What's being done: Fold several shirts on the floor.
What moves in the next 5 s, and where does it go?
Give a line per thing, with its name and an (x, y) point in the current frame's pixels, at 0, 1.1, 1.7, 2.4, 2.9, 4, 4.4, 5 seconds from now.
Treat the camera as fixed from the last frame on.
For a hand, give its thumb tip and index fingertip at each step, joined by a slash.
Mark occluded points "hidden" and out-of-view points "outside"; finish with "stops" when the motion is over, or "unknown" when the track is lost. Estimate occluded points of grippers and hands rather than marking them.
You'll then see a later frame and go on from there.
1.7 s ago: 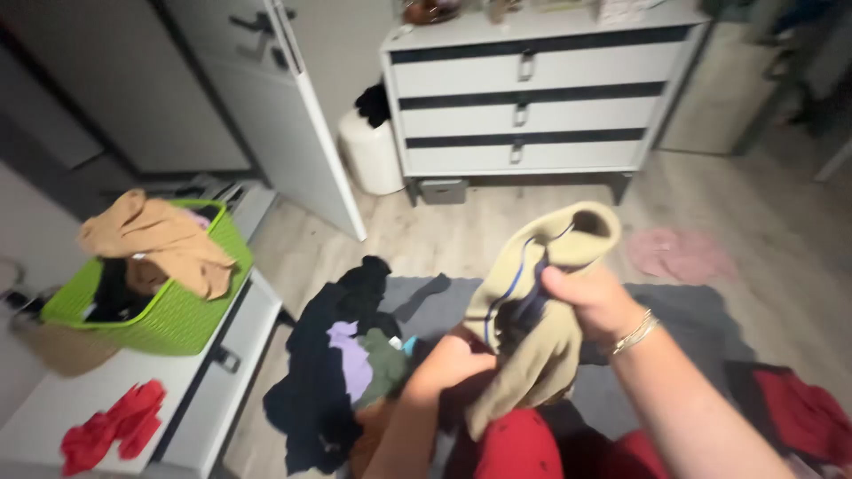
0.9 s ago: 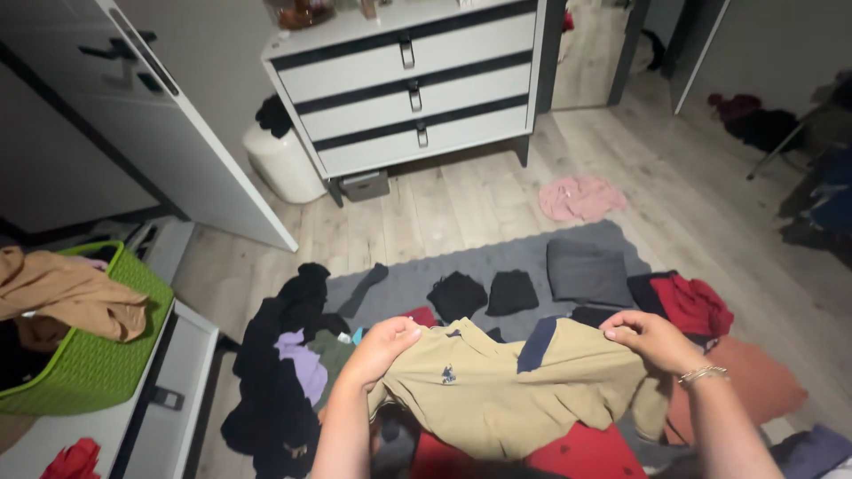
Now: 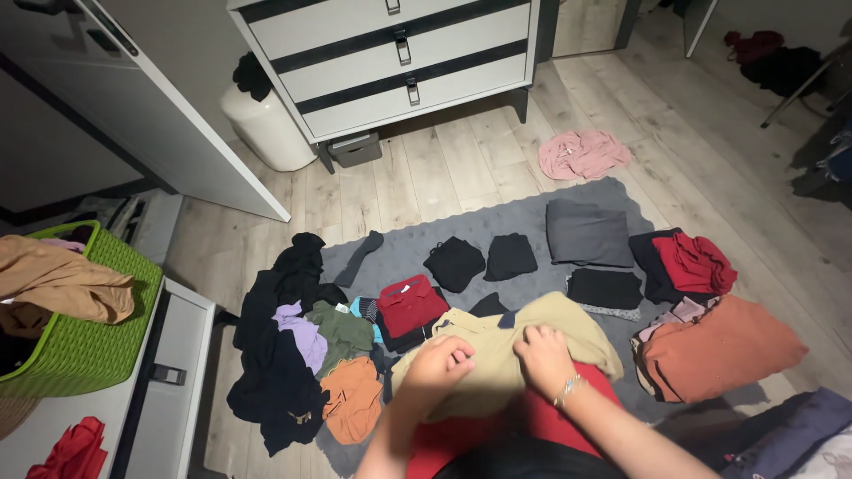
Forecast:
beige polo shirt: (503, 359) (514, 339) (489, 361) (483, 324) (539, 318) (554, 329) (524, 373) (511, 372)
left hand: (472, 365)/(469, 356) (465, 302)/(466, 280) (492, 316)/(501, 302) (453, 332)/(455, 314) (479, 301)/(476, 272) (355, 289)/(363, 271) (400, 334)/(398, 318) (475, 362)/(479, 350)
right hand: (524, 357)/(521, 349) (556, 300)/(552, 307) (499, 326)/(490, 325) (517, 294)/(492, 292) (636, 255)/(607, 244) (793, 310)/(763, 282) (649, 333)/(667, 316) (603, 357)/(606, 353)

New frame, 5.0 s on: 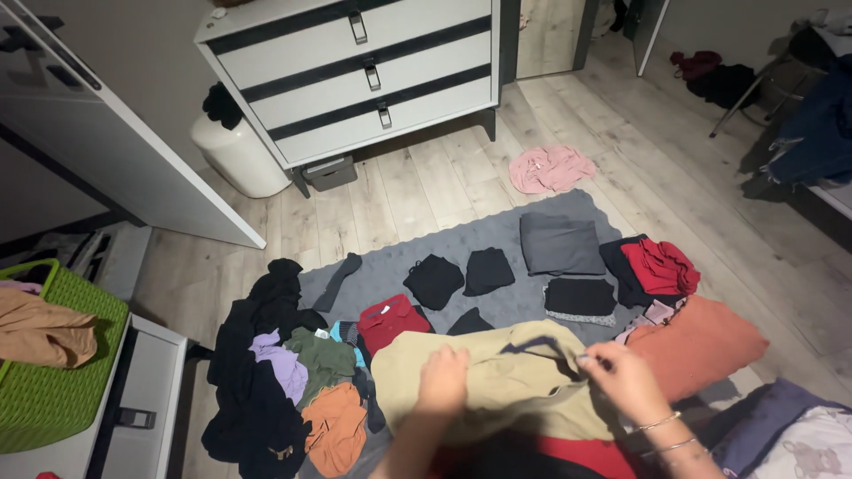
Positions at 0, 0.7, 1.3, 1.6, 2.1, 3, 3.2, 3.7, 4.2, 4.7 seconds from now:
beige polo shirt: (495, 383) (504, 369) (496, 374) (482, 378) (494, 363) (514, 281) (503, 358) (487, 395) (508, 396) (508, 412)
left hand: (459, 375)/(463, 363) (416, 341)/(424, 325) (463, 396)/(464, 381) (478, 446)/(486, 433) (530, 313)/(527, 297) (358, 200)/(336, 197) (407, 294)/(381, 273) (432, 352)/(431, 346) (479, 411)/(479, 412) (476, 358)/(473, 347)
right hand: (583, 362)/(586, 358) (612, 326)/(589, 331) (567, 376)/(582, 351) (586, 366)/(573, 359) (571, 362)/(577, 356) (658, 221)/(648, 209) (658, 296)/(637, 292) (520, 377)/(526, 369) (536, 428)/(537, 425) (506, 349)/(507, 341)

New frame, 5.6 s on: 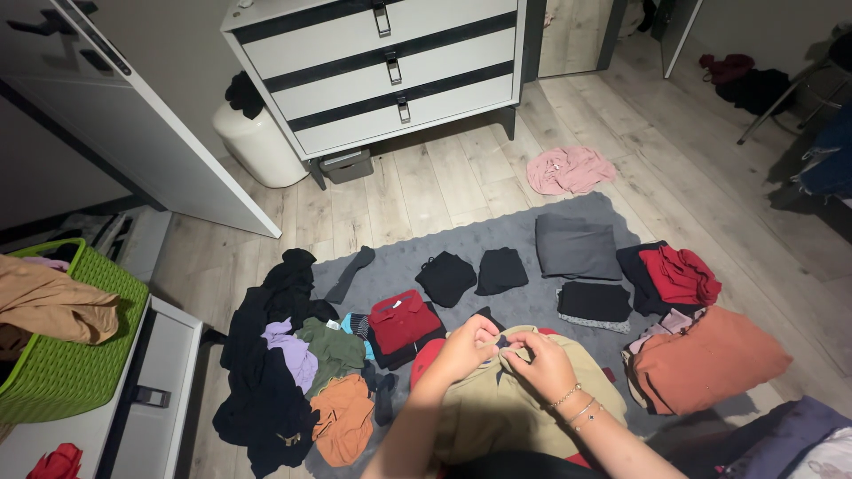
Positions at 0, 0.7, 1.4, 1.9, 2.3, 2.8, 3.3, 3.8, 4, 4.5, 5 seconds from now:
left hand: (498, 347)/(495, 336) (508, 366)/(502, 355) (500, 365)/(505, 350) (506, 358)/(504, 354) (512, 363)/(507, 355) (504, 363)/(501, 358) (502, 365)/(499, 361) (504, 367)/(492, 356) (506, 370)/(492, 360) (507, 372)/(500, 360) (509, 373)/(508, 367)
right hand: (506, 354)/(513, 344) (513, 362)/(511, 360) (514, 361)/(516, 354) (514, 366)/(514, 356) (517, 366)/(519, 355) (512, 363)/(517, 355) (512, 367)/(506, 358) (516, 373)/(514, 360) (518, 376)/(516, 362) stops

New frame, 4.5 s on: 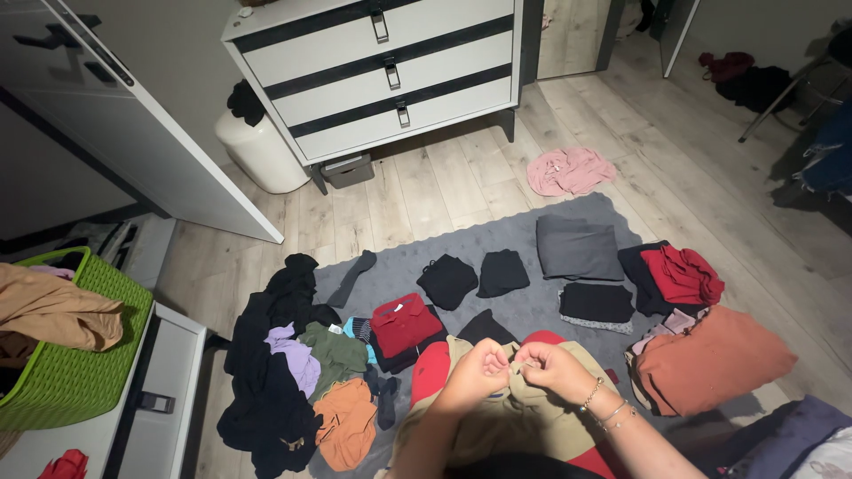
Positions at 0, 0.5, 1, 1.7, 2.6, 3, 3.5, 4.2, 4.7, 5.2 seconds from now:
beige polo shirt: (509, 418) (508, 418) (510, 419) (509, 418) (511, 418) (518, 409) (518, 403) (508, 400) (506, 405) (511, 361)
left hand: (510, 374)/(503, 363) (512, 376)/(511, 369) (510, 371)/(505, 362) (511, 371)/(497, 363) (511, 370)/(498, 367) (486, 356)/(481, 343) (461, 402)/(451, 391) (432, 382)/(440, 381) (464, 398)/(453, 382) (432, 311)/(427, 300)
right hand: (524, 372)/(518, 370) (525, 378)/(521, 369) (520, 376)/(516, 364) (521, 372)/(523, 366) (517, 375)/(521, 370) (543, 364)/(543, 333) (563, 341)/(571, 340) (585, 376)/(593, 374) (577, 397)/(583, 386) (609, 295)/(619, 294)

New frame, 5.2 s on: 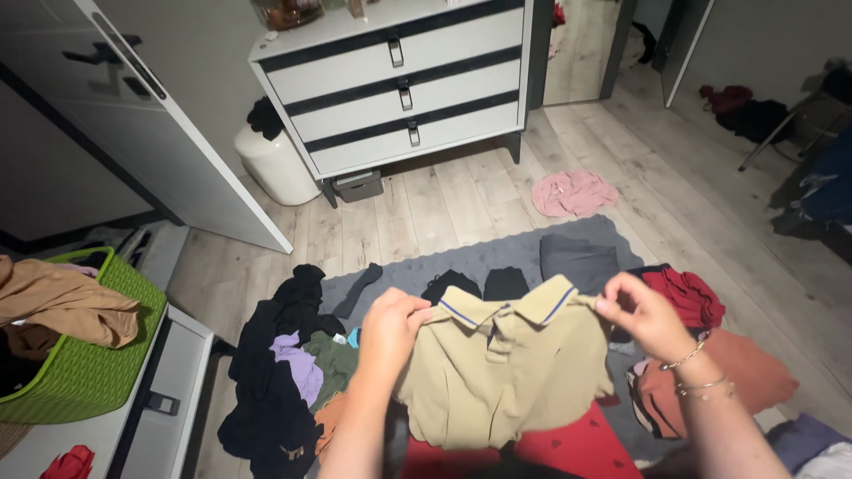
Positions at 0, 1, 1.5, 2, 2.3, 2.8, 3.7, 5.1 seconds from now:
beige polo shirt: (503, 366) (519, 234) (516, 281) (534, 269) (524, 261) (533, 269) (532, 234) (514, 397)
left hand: (429, 313)/(425, 303) (373, 183)/(380, 156) (416, 233)/(416, 228) (423, 235)/(429, 231) (401, 222)/(412, 207) (404, 226)/(410, 205) (418, 171)/(432, 157) (449, 455)/(458, 446)
right hand: (599, 306)/(609, 306) (648, 134)/(649, 111) (647, 192)/(637, 183) (659, 162)/(642, 154) (675, 159)/(657, 142) (687, 167)/(675, 152) (652, 150)/(601, 134) (595, 465)/(578, 444)

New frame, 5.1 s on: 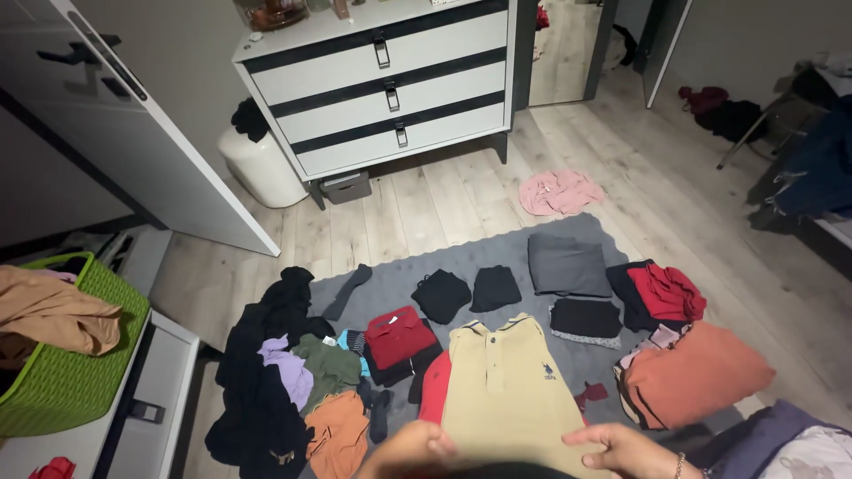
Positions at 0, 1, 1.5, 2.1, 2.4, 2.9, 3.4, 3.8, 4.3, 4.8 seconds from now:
beige polo shirt: (506, 397) (515, 304) (499, 401) (494, 374) (476, 361) (388, 292) (400, 320) (407, 331) stops
olive green garment: (329, 367) (329, 367) (329, 367) (329, 367) (329, 367) (329, 367) (329, 367) (328, 356) (302, 314) (234, 204)
left hand: (442, 456)/(451, 447) (461, 333)/(459, 292) (444, 432)/(464, 422) (444, 370)/(421, 359) (435, 350)/(426, 323) (349, 308)/(346, 282) (388, 343)/(374, 324) (360, 359)/(352, 357) (269, 324)/(271, 314) (251, 247)/(235, 206)
right hand: (586, 462)/(569, 442) (568, 326)/(566, 283) (562, 413)/(549, 406) (526, 357)/(553, 325) (497, 332)/(496, 298) (406, 269)/(400, 252) (399, 336)/(385, 316) (404, 351)/(389, 334) (400, 335)/(389, 314) (354, 336)/(347, 297)

